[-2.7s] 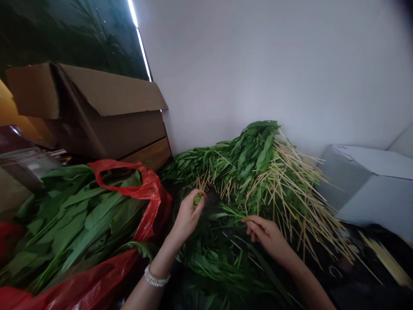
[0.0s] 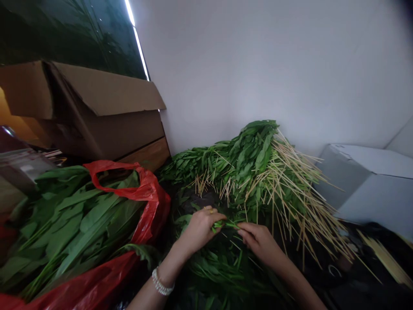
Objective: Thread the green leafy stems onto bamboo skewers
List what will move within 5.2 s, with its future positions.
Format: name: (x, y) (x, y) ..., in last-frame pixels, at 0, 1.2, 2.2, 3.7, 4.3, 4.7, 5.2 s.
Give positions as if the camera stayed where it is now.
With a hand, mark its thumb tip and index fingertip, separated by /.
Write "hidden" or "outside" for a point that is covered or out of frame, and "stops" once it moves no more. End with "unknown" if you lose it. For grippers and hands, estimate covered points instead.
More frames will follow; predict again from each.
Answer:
bunch of plucked green leaves: (217, 226) (206, 200) (208, 207) (197, 180) hidden hidden hidden
branching leafy green stem: hidden hidden hidden (213, 262) (218, 264) (218, 248) (225, 218)
left hand: (224, 224)/(227, 222) (210, 197)/(214, 198) (213, 209)/(215, 212) (210, 174)/(212, 173) (232, 217)/(230, 198) (218, 201)/(220, 190) (222, 233)/(221, 224)
right hand: (240, 230)/(237, 237) (242, 224)/(239, 232) (241, 227)/(240, 238) (249, 219)/(244, 224) (243, 254)/(242, 256) (244, 247)/(241, 247) (243, 224)/(240, 220)

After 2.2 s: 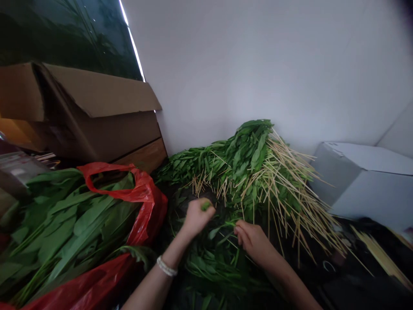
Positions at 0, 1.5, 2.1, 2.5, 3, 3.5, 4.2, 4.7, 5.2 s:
bunch of plucked green leaves: (205, 207) (193, 180) hidden hidden hidden hidden hidden hidden hidden
branching leafy green stem: hidden (210, 262) (214, 264) (214, 247) (221, 218) (226, 223) (226, 214) (236, 205) (217, 230)
left hand: (210, 209)/(212, 212) (205, 174)/(208, 173) (229, 217)/(227, 197) (214, 201)/(216, 189) (218, 233)/(217, 224) (215, 216)/(221, 211) (218, 235)/(216, 226) (222, 253)/(225, 251) (200, 269)/(205, 256)
right hand: (237, 226)/(236, 237) (245, 218)/(241, 223) (239, 253)/(239, 255) (240, 246)/(238, 246) (239, 223)/(236, 219) (237, 229)/(232, 221) (249, 215)/(245, 230) (273, 207)/(269, 223) (238, 233)/(236, 232)

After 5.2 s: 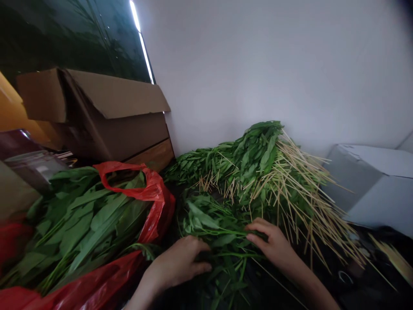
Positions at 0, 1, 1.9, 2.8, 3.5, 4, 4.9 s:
branching leafy green stem: (226, 231) (229, 234) (227, 236) (231, 237) (231, 235) (234, 237) (234, 237)
bunch of plucked green leaves: hidden hidden hidden hidden (202, 223) (207, 228) (216, 236)
left hand: (209, 269)/(214, 257) (213, 229)/(216, 227) (188, 204)/(191, 207) (215, 234)/(219, 235) (212, 221)/(211, 223) (222, 235)/(223, 233) (228, 238)/(229, 234)
right hand: (247, 235)/(245, 234) (250, 230)/(246, 234) (248, 238)/(251, 248) (246, 241)/(249, 252) (247, 236)/(246, 239) (246, 238)/(245, 244) (244, 239)/(243, 241)

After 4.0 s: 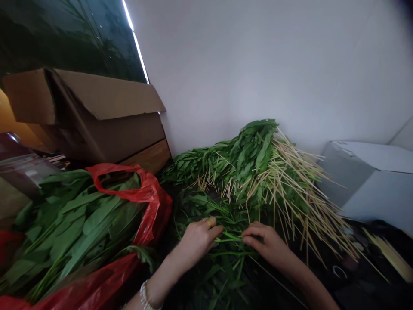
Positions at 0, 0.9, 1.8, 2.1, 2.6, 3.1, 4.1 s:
branching leafy green stem: (231, 237) (231, 236) (228, 230) (227, 231) (231, 233) (229, 228) (233, 227)
bunch of plucked green leaves: (203, 228) (212, 236) (208, 226) (191, 212) (202, 217) (212, 221) (195, 222)
left hand: (218, 234)/(220, 233) (224, 238)/(226, 234) (210, 223)/(209, 230) (194, 199)/(197, 210) (222, 238)/(228, 234) (219, 223)/(224, 226) (203, 190)/(205, 201)
right hand: (243, 237)/(242, 243) (241, 238)/(240, 240) (240, 232)/(236, 236) (242, 231)/(237, 233) (241, 234)/(236, 235) (236, 232)/(234, 237) (248, 230)/(250, 242)

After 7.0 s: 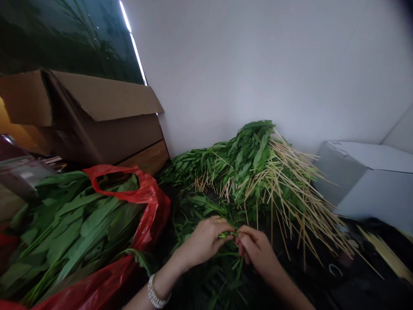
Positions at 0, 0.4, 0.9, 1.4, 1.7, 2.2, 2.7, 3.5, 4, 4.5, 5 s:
branching leafy green stem: (235, 232) (246, 218) (246, 217) hidden hidden hidden hidden hidden hidden hidden hidden
bunch of plucked green leaves: (219, 237) (198, 233) (202, 204) (208, 215) hidden hidden hidden hidden hidden hidden hidden
leafy green stem: hidden hidden hidden hidden (222, 243) (221, 216) (223, 225) (223, 227) (223, 222) (224, 227) (222, 222)
left hand: (234, 238)/(236, 239) (187, 191)/(195, 193) (222, 177)/(217, 177) (223, 199)/(225, 196) (215, 212)/(218, 214) (186, 200)/(191, 194) (211, 221)/(216, 217) (212, 224)/(215, 225) (210, 216)/(209, 213) (214, 228)/(217, 231) (204, 223)/(209, 216)
right hand: (238, 233)/(239, 246) (245, 223)/(245, 233) (246, 221)/(244, 230) (249, 225)/(245, 218) (238, 251)/(238, 257) (245, 228)/(243, 229) (243, 231)/(241, 231) (241, 235)/(238, 237) (241, 230)/(240, 232) (236, 236)/(234, 238) (240, 229)/(240, 233)

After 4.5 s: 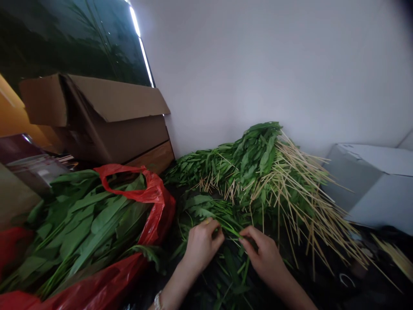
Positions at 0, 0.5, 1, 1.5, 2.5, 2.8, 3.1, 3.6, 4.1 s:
leafy green stem: (229, 229) (227, 224) (230, 231) (227, 229) (235, 231) (231, 227) (231, 222) (231, 228) (237, 233)
left hand: (219, 229)/(222, 233) (210, 224)/(215, 218) (217, 228)/(220, 226) (194, 200)/(199, 204) (222, 235)/(223, 235) (219, 224)/(224, 227) (200, 201)/(204, 205) (221, 206)/(222, 200) (228, 233)/(230, 230)
right hand: (242, 239)/(239, 241) (246, 232)/(246, 236) (244, 241)/(241, 239) (247, 235)/(241, 235) (247, 235)/(242, 230) (242, 236)/(244, 247) (250, 231)/(251, 244) (244, 236)/(242, 247) (248, 238)/(243, 240)

